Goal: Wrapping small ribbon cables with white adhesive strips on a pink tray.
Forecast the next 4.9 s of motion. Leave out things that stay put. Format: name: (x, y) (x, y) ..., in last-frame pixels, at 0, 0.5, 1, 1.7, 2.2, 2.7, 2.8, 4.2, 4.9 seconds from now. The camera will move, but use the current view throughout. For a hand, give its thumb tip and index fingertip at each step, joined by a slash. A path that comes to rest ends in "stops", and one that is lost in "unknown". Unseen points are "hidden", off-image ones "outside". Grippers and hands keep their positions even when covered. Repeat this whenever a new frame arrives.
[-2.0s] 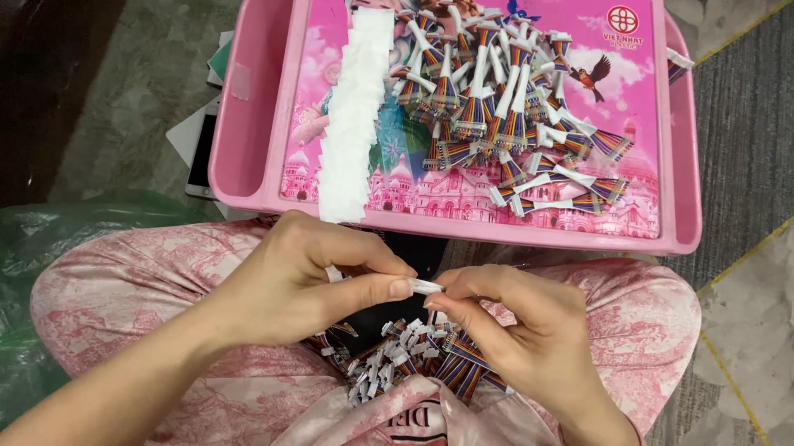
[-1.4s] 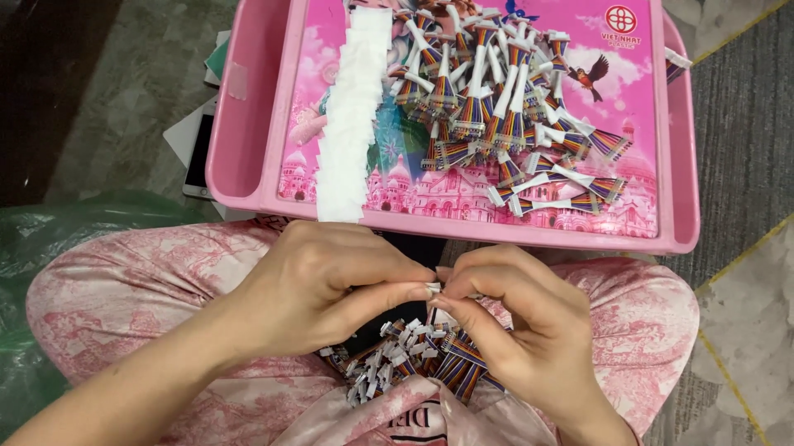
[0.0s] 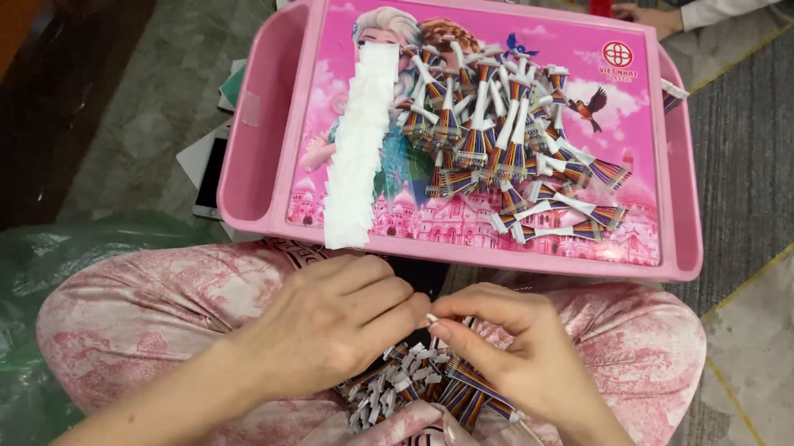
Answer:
rainbow ribbon cable: (432, 318) (605, 157) hidden hidden hidden hidden hidden hidden hidden
rainbow ribbon cable: hidden hidden (487, 312) (419, 362) (441, 209) (438, 214) (435, 213) (432, 216) (415, 262)
white adhesive strip: (432, 318) (605, 157) hidden hidden hidden hidden hidden hidden hidden
left hand: (407, 326)/(420, 302) (467, 353)/(472, 332) (472, 334)/(466, 329) (414, 376)/(412, 365) (338, 185)/(347, 181) (326, 188)/(334, 188) (336, 188)/(341, 181) (331, 221)/(329, 214) (377, 300)/(352, 173)
right hand: (437, 336)/(433, 317) (618, 172)/(631, 153) (505, 328)/(496, 320) (424, 382)/(409, 398) (439, 228)/(428, 217) (436, 232)/(426, 221) (435, 231)/(424, 220) (433, 235)/(423, 219) (426, 277)/(405, 272)

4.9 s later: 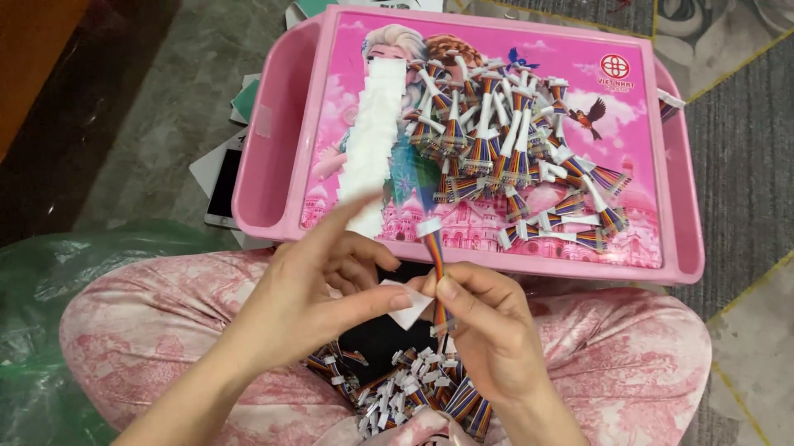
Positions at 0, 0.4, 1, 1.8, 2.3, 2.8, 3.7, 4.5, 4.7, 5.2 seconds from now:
rainbow ribbon cable: (438, 275) (430, 277) (412, 269) (446, 314) (456, 319) (451, 323) (603, 157) stops
rainbow ribbon cable: hidden hidden hidden hidden hidden hidden hidden (510, 387) (515, 386) (483, 329)
white adhesive strip: (407, 304) (427, 296) (409, 274) (445, 306) (448, 319) (449, 323) (591, 154) stops
left hand: (406, 307)/(384, 191) (434, 310)/(429, 306) (429, 288)/(418, 284) (447, 329)/(458, 331) (450, 334)/(446, 330) (446, 326)/(435, 322) (465, 330)/(475, 291) (510, 397)/(509, 397) (511, 383)/(517, 381) (485, 337)/(494, 334)
right hand: (449, 289)/(429, 284) (440, 306)/(429, 276) (448, 308)/(446, 288) (481, 341)/(493, 337) (487, 333)/(478, 321) (474, 335)/(472, 321) (639, 200)/(638, 177) (523, 378)/(518, 367) (533, 368)/(526, 348) (491, 345)/(469, 323)

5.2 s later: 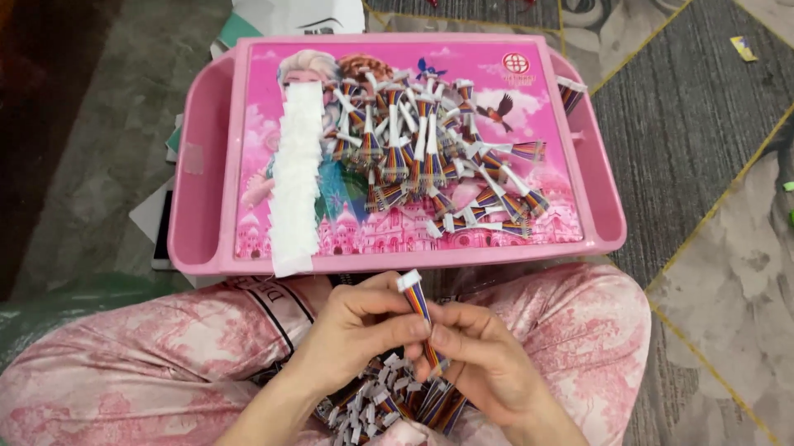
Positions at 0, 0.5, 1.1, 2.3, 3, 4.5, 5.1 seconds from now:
rainbow ribbon cable: (424, 322) (379, 249) (363, 172) (368, 171) (366, 175) (356, 179) (351, 184)
left hand: (423, 329)/(432, 325) (310, 261)/(317, 256) (274, 169)/(280, 164) (289, 94)/(296, 95) (307, 89)/(312, 89) (308, 100)/(306, 96) (276, 136)/(277, 142)
right hand: (436, 336)/(414, 320) (389, 273)/(377, 267) (365, 184)/(359, 184) (370, 189)/(367, 179) (367, 191)/(366, 180) (358, 196)/(357, 183) (356, 195)/(348, 196)

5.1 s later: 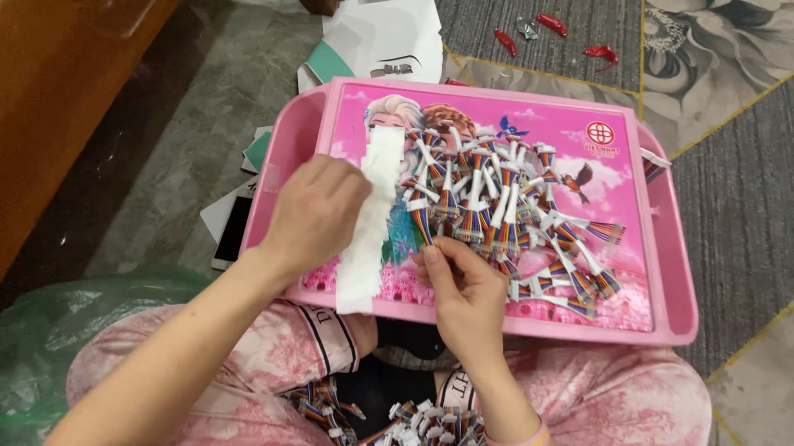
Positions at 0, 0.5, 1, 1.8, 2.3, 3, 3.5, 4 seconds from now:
rainbow ribbon cable: (427, 238) (437, 288) (425, 331) (426, 332) (429, 338) (444, 392) (424, 386) (439, 385)
white adhesive strip: hidden (392, 328) (397, 388) (426, 360) (434, 350) (440, 386) (423, 386) (430, 388)
left hand: (363, 182)/(363, 188) (390, 335)/(392, 296) (388, 379)/(401, 374) (432, 371)/(420, 361) (443, 306)/(436, 308) (429, 410)/(409, 420) (397, 412)/(405, 402) (401, 399)/(406, 394)
right hand: (430, 251)/(421, 249) (446, 303)/(438, 303) (433, 355)/(424, 332) (466, 377)/(469, 351) (458, 376)/(458, 356) (465, 406)/(475, 393) (459, 393)/(445, 370) (456, 394)/(449, 374)

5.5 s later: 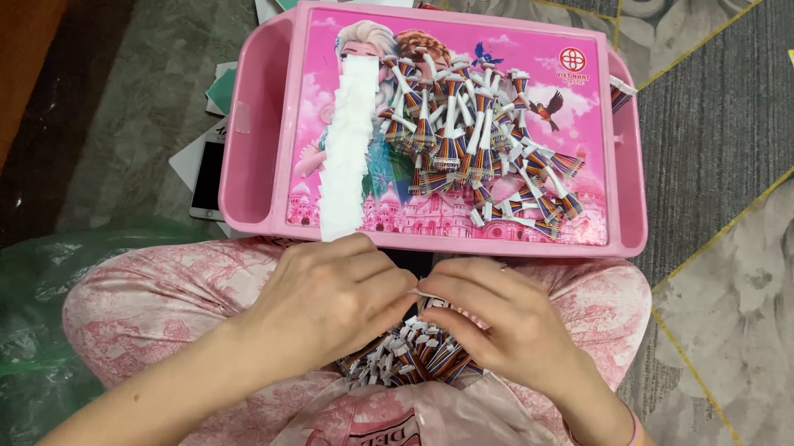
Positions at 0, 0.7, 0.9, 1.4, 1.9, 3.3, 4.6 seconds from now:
rainbow ribbon cable: (419, 292) (471, 229) (534, 177) (531, 198) (531, 198) hidden hidden
rainbow ribbon cable: hidden hidden hidden (454, 292) (423, 287) (406, 187) (403, 184)
white adhesive strip: (419, 292) (472, 230) (535, 177) (531, 198) (531, 198) hidden hidden
left hand: (403, 293)/(397, 287) (442, 259)/(450, 203) (485, 335)/(487, 312) (450, 264)/(457, 246) (416, 286)/(430, 278) (331, 115)/(327, 117) (338, 121)/(334, 116)
right hand: (426, 315)/(427, 288) (496, 248)/(493, 226) (544, 192)/(548, 178) (466, 287)/(442, 263) (428, 303)/(406, 309) (407, 196)/(399, 193) (403, 193)/(396, 189)

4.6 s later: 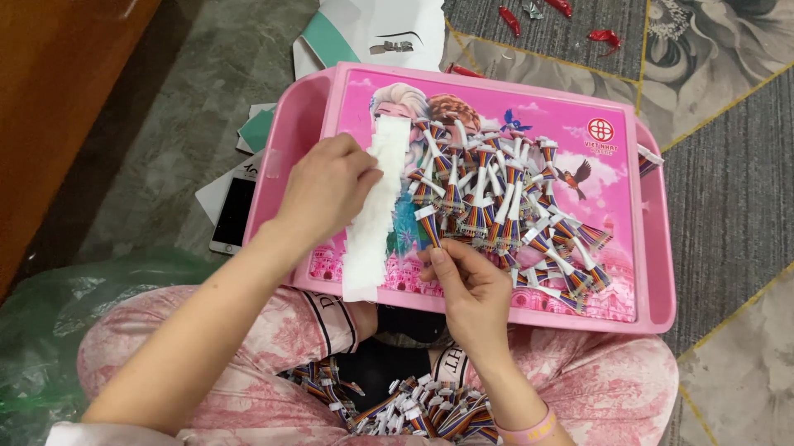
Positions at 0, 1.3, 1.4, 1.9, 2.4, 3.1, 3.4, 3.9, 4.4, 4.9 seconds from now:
rainbow ribbon cable: (434, 242) (450, 275) (448, 271) (434, 279) (421, 296) (422, 333) (427, 337) (420, 343) (434, 343) (422, 347)
white adhesive strip: hidden (414, 293) (417, 303) (422, 298) (426, 309) (424, 322) (424, 337) (419, 341) (427, 341) (420, 346)
left hand: (373, 175)/(370, 169) (399, 288)/(403, 292) (403, 300)/(403, 296) (426, 297)/(411, 303) (434, 279)/(424, 283) (404, 347)/(412, 346) (406, 361)/(404, 362) (396, 353)/(403, 340) (409, 348)/(409, 335) (412, 348)/(411, 339)
right hand: (435, 251)/(427, 246) (457, 289)/(442, 274) (455, 290)/(444, 274) (446, 320)/(434, 284) (436, 330)/(430, 317) (437, 353)/(445, 349) (433, 351)/(428, 335) (438, 355)/(427, 336) (437, 361)/(431, 341) (441, 359)/(431, 347)

